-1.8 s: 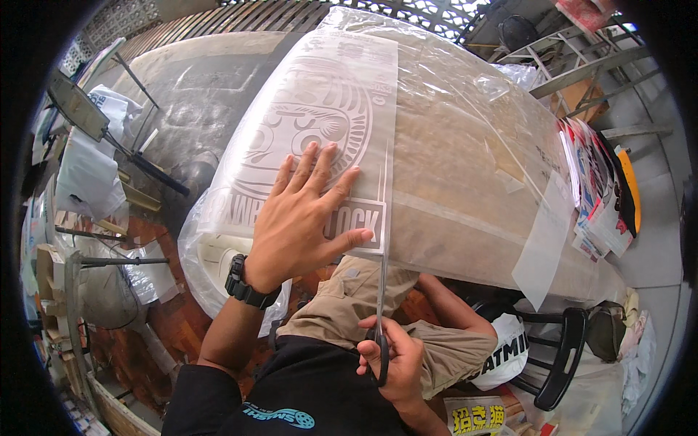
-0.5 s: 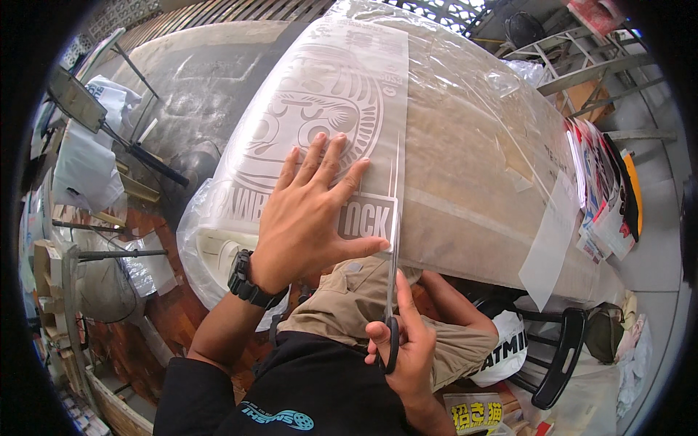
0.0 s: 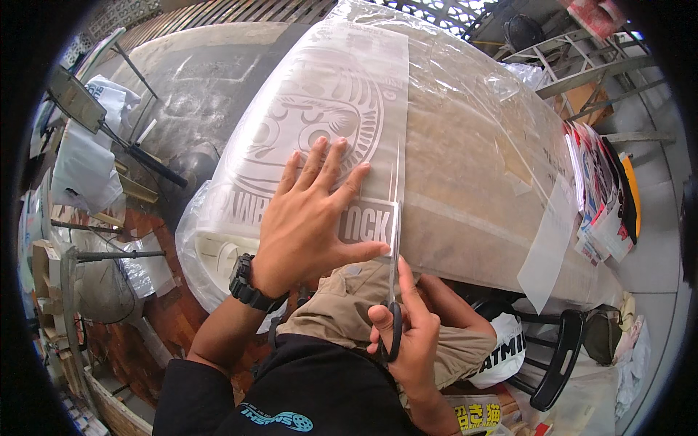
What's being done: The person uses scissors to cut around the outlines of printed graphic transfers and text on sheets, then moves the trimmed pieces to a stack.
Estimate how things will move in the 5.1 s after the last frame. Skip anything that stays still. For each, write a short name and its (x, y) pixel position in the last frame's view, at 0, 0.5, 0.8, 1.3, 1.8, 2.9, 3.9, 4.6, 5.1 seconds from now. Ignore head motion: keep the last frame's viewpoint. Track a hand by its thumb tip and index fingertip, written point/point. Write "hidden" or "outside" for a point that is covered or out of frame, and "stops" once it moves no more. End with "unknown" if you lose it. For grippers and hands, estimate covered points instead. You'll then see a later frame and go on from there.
black-handled scissors: (393, 292) (398, 266) (396, 253) (400, 218) (405, 186) (409, 134) (413, 102) (413, 84) (431, 53)
daruma graphic transfer sheet: (316, 131) (320, 127) (325, 128) (334, 126) (331, 119) (324, 102) (318, 90) (317, 79) (326, 72)
left hand: (384, 254)/(363, 165) (382, 254)/(362, 165) (380, 252)/(362, 164) (377, 245)/(363, 166) (379, 247)/(362, 166) (382, 256)/(362, 171) (384, 258)/(364, 174) (385, 261)/(365, 179) (386, 261)/(366, 181)
right hand: (365, 311)/(400, 259) (373, 277)/(400, 238) (374, 258)/(398, 227) (381, 215)/(399, 198) (383, 175)/(405, 160) (389, 115)/(404, 122) (393, 79)/(409, 90) (395, 64)/(408, 78) (411, 37)/(424, 48)

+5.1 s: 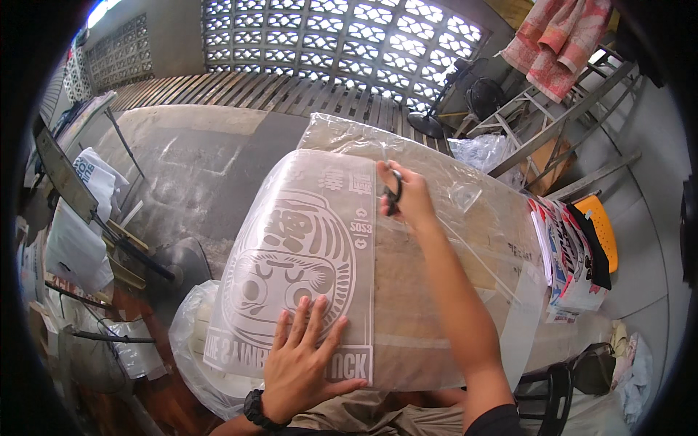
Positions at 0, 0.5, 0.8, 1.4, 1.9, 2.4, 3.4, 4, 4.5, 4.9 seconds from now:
black-handled scissors: (393, 181) (387, 334) (346, 255) (452, 315) (412, 371) (417, 388) (433, 313) (453, 338) (446, 348) (446, 348)
daruma graphic transfer sheet: (300, 262) (304, 276) (302, 283) (342, 295) (458, 335) (458, 335) (445, 318) (556, 308) (628, 291) (595, 249)
thin film offcut strip: hidden hidden (370, 209) (444, 298) hidden hidden hidden hidden hidden hidden
left hand: (365, 385)/(341, 323) (357, 369)/(334, 315) (354, 360)/(325, 308) (375, 373)/(362, 317) (401, 419)/(417, 390) (214, 353)/(201, 336) (306, 352)/(318, 346) unknown
right hand: (374, 173)/(386, 171) (410, 347)/(401, 320) (370, 282)/(364, 253) (459, 336)/(469, 320) (415, 412)/(429, 387) (423, 426)/(444, 388) (455, 347)/(454, 342) (465, 370)/(503, 333) (575, 342)/(583, 321) (601, 284)/(601, 284)

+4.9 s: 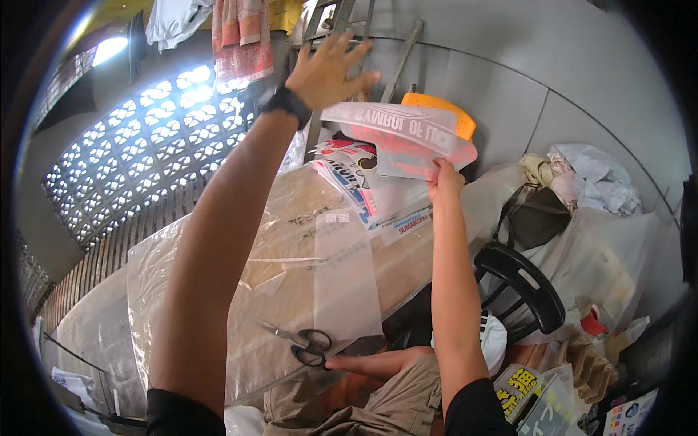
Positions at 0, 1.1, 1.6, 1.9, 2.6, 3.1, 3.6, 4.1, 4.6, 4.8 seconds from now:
black-handled scissors: (294, 339) (294, 339) (309, 333) (290, 316) (300, 381) (386, 399) (308, 395) (288, 432) outside outside
daruma graphic transfer sheet: (398, 136) (400, 155) stops
long translucent film sheet: (347, 272) (347, 272) (347, 272) (347, 272) (329, 283) (314, 335) (232, 306) (210, 374) (206, 383) (219, 391)
left hand: (377, 82)/(367, 42) (272, 269)/(271, 264) outside (158, 417)/(156, 411) (330, 303)/(323, 283) (295, 311)/(287, 290) (194, 338)/(185, 334) (199, 410)/(162, 393) (215, 423)/(205, 415) (224, 430)/(209, 418)
right hand: (437, 155)/(441, 155) (317, 315)/(319, 302) (316, 345)/(319, 328) (294, 356)/(297, 332) (319, 398)/(304, 383) (384, 420)/(381, 409) (308, 417)/(301, 411) outside outside outside

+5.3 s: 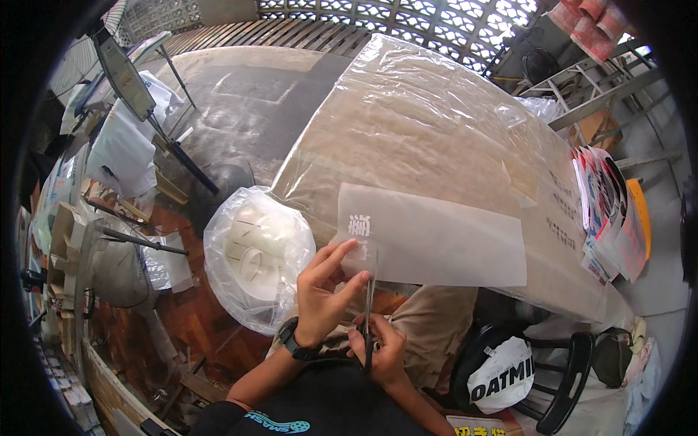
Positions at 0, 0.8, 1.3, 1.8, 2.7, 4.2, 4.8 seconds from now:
black-handled scissors: (368, 316) (373, 317) (373, 315) (376, 312) (382, 299) (391, 254) (495, 253)
long translucent film sheet: (432, 238) (436, 242) (438, 242) (440, 248) (447, 256) (467, 172) (467, 172)
small transfer piece with printed characters: hidden hidden hidden hidden hidden (374, 212) (447, 256)
left hand: (366, 277)/(354, 240) (372, 279)/(360, 239) (373, 280)/(360, 239) (374, 284)/(363, 244) (378, 292)/(365, 249) (382, 268)/(367, 222) (405, 260)/(415, 215)
right hand: (349, 332)/(356, 323) (355, 330)/(362, 323) (356, 331)/(363, 325) (360, 324)/(366, 321) (365, 315)/(370, 304) (371, 266)/(380, 258) (449, 262)/(462, 247)

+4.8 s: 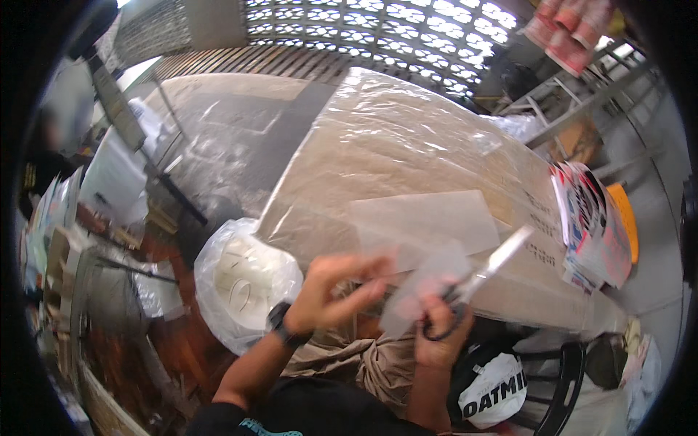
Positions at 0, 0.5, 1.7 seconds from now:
black-handled scissors: (471, 286) (494, 335) (494, 308)
long translucent film sheet: (423, 227) (240, 250) hidden
small transfer piece with printed characters: (425, 290) (458, 326) (424, 241)
left hand: (384, 296)/(394, 255) (238, 292)/(237, 273) (434, 263)/(429, 230)
right hand: (427, 295)/(441, 281) (459, 339)/(476, 320) (467, 312)/(471, 291)

